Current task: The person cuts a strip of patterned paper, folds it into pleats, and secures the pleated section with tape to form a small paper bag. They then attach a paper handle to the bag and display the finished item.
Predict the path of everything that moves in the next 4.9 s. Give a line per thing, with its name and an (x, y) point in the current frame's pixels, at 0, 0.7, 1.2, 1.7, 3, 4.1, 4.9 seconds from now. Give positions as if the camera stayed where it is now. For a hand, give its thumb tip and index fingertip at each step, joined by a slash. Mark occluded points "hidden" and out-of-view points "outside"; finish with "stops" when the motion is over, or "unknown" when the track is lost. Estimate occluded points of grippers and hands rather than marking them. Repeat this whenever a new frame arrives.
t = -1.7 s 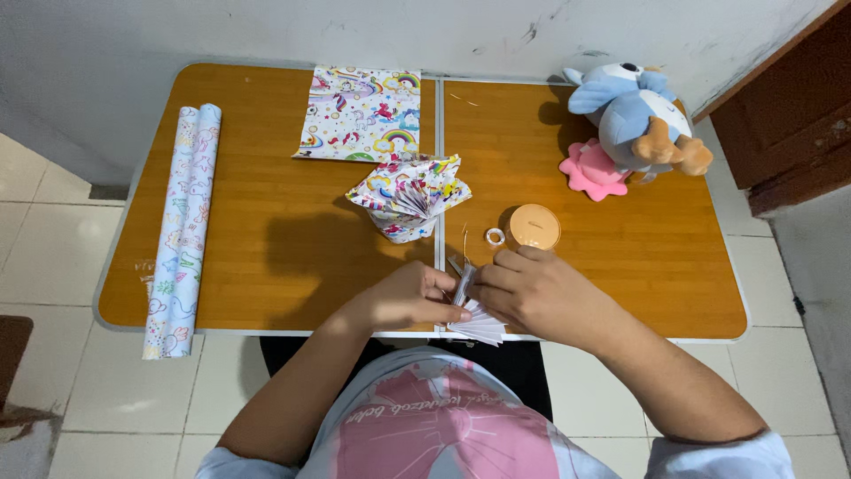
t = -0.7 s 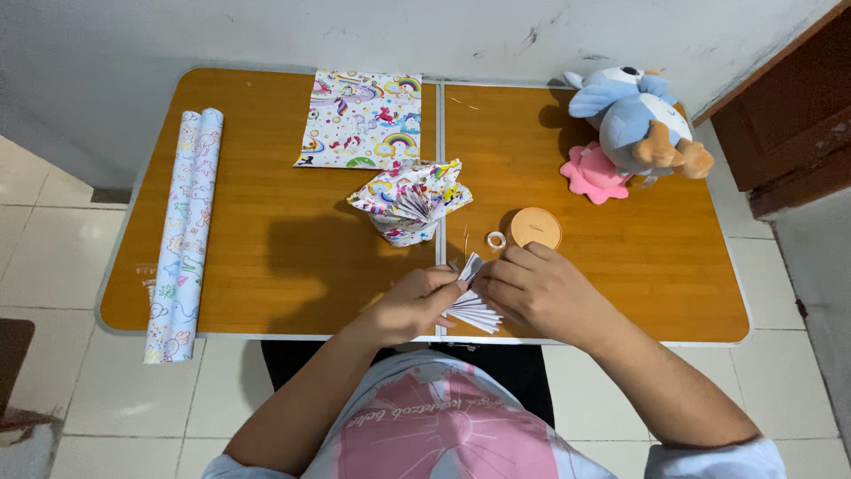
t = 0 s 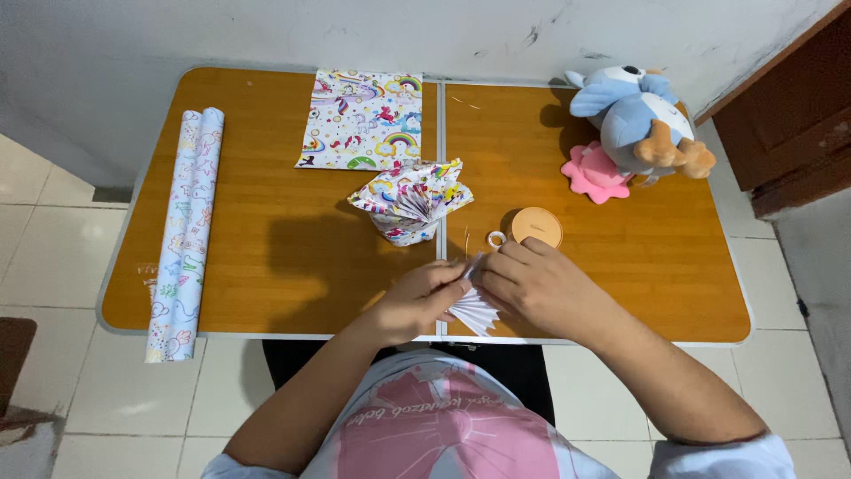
pleated paper fan: (472, 303) (471, 281) (473, 279) (474, 277) (500, 270) (492, 265) (485, 284)
left hand: (466, 288)/(473, 291) (455, 291)/(462, 263) (457, 289)/(459, 276) (459, 286)/(454, 282) (485, 285)/(483, 272) (478, 279)/(473, 270) (468, 303)/(464, 294)
right hand: (498, 301)/(484, 280) (481, 295)/(484, 277) (484, 295)/(489, 274) (484, 292)/(490, 274) (584, 237)/(584, 236) (538, 272)/(536, 267) (502, 295)/(497, 277)

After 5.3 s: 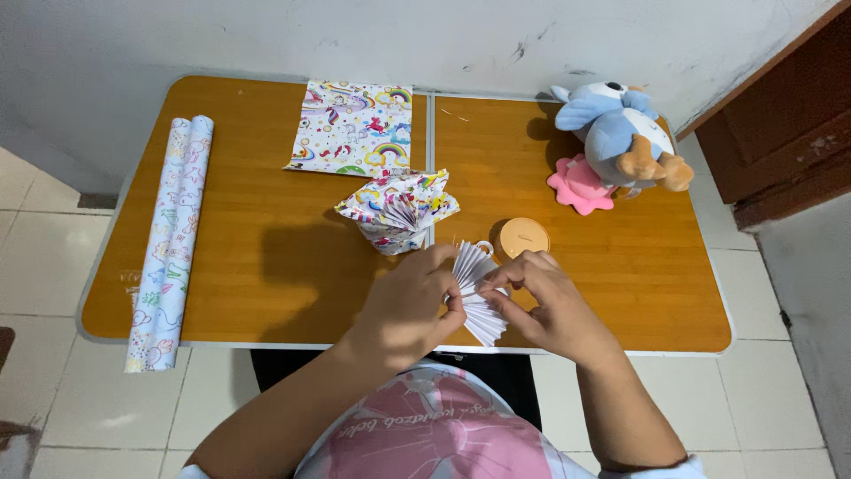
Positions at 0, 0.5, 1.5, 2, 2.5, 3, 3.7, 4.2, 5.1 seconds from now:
right hand: (492, 301)/(488, 287) (494, 299)/(494, 283) (486, 301)/(484, 289) (489, 305)/(484, 286) (493, 303)/(492, 287) (490, 303)/(492, 280) (487, 301)/(488, 281) (478, 312)/(473, 297) (476, 312)/(473, 298)

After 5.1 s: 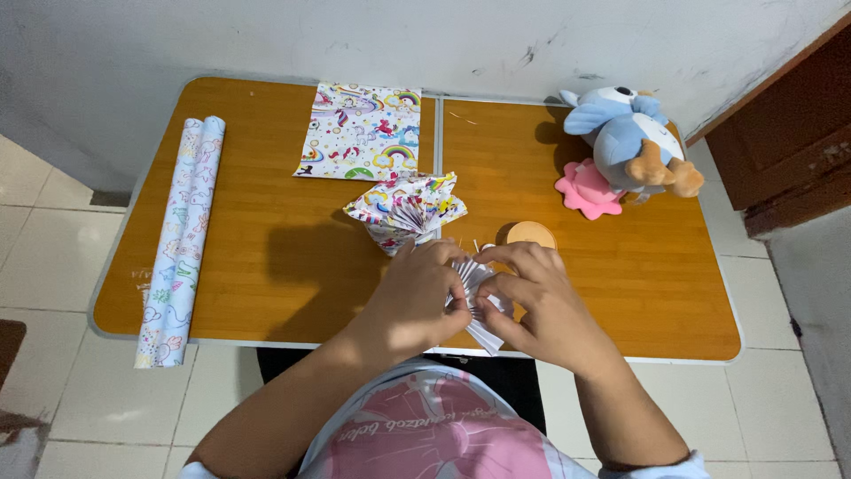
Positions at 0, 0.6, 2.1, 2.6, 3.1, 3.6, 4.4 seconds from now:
right hand: (483, 313)/(481, 299) (483, 312)/(478, 299) (473, 303)/(482, 292) (491, 310)/(490, 275) (490, 314)/(479, 291) stops

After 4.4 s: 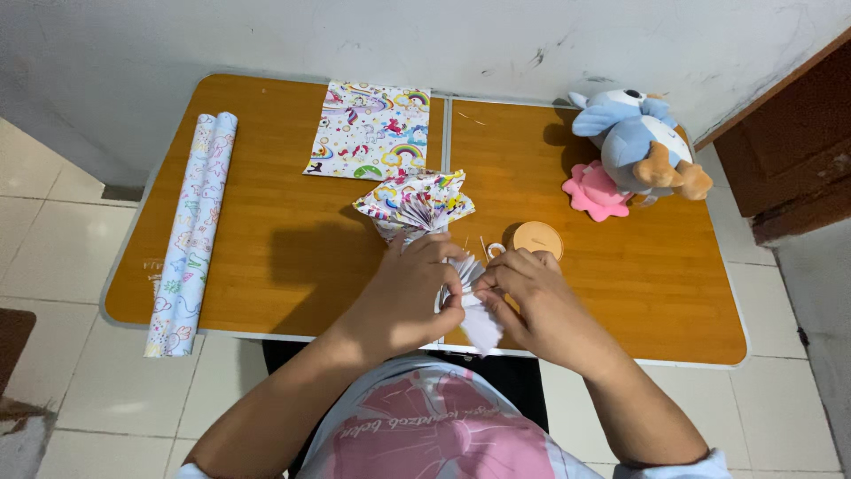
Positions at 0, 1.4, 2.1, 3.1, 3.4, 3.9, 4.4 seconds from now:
pleated paper fan: (473, 305) (475, 289) (470, 287) (472, 285) (471, 301) (484, 290) (499, 274)
left hand: (456, 312)/(451, 302) (460, 292)/(448, 292) (461, 301)/(451, 300) (476, 303)/(469, 300) (470, 310)/(466, 301) (480, 295)/(475, 289) (495, 282)/(492, 275)
right hand: (484, 305)/(479, 290) (495, 310)/(487, 287) (493, 303)/(489, 286) (493, 306)/(491, 297) (493, 302)/(493, 283) (517, 283)/(514, 276) (536, 279)/(525, 288)

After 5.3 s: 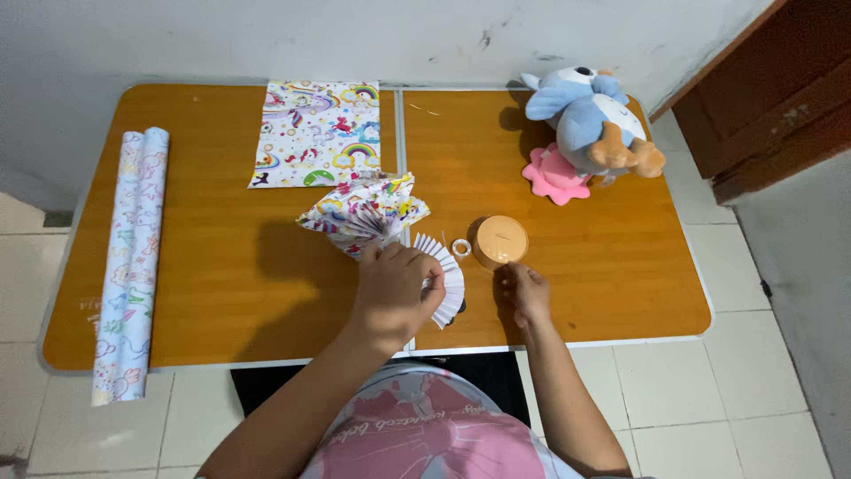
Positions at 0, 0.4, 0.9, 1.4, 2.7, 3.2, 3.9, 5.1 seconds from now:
pleated paper fan: (443, 277) (439, 283) (445, 313) (445, 322) (431, 312) (430, 308) (433, 321) (435, 303)
left hand: (439, 282)/(433, 280) (437, 285)/(430, 285) (440, 298)/(438, 274) (443, 308)/(435, 291) (427, 301)/(417, 305) (431, 309)/(415, 309) (436, 315)/(419, 309) (444, 305)/(438, 301)
right hand: (511, 264)/(504, 270) (502, 268)/(499, 270) (466, 309)/(464, 297) (470, 314)/(470, 302) (465, 309)/(467, 301) (468, 309)/(449, 296) (466, 309)/(498, 307) (458, 300)/(457, 286)

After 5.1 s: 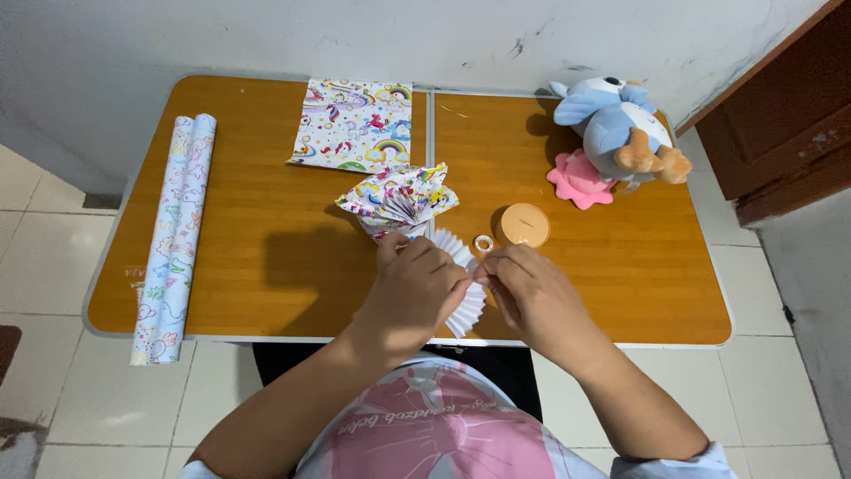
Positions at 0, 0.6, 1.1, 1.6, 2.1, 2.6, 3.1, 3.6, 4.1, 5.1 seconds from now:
pleated paper fan: (460, 283) (417, 277) (416, 274) (441, 248) (449, 228) (423, 218) (426, 234) (395, 229) (388, 225) (384, 222)
unicorn-print paper gift bag: (398, 202) (398, 202) (398, 202) (398, 202) (384, 208) (354, 223) (358, 222) (362, 212) (383, 215) (384, 220)
left hand: (468, 287)/(464, 281) (385, 311)/(425, 257) (408, 296)/(404, 268) (407, 261)/(372, 216) (395, 224)/(381, 201) (380, 240)/(366, 223) (375, 231)/(365, 219) (358, 223)/(350, 210) (336, 240)/(370, 221) (389, 245)/(380, 228)
right hand: (482, 283)/(482, 269) (444, 296)/(435, 280) (430, 277)/(427, 268) (441, 261)/(440, 249) (439, 242)/(438, 234) (418, 238)/(413, 233) (420, 255)/(418, 233) (408, 247)/(414, 225) (398, 243)/(403, 235) (396, 245)/(396, 237)

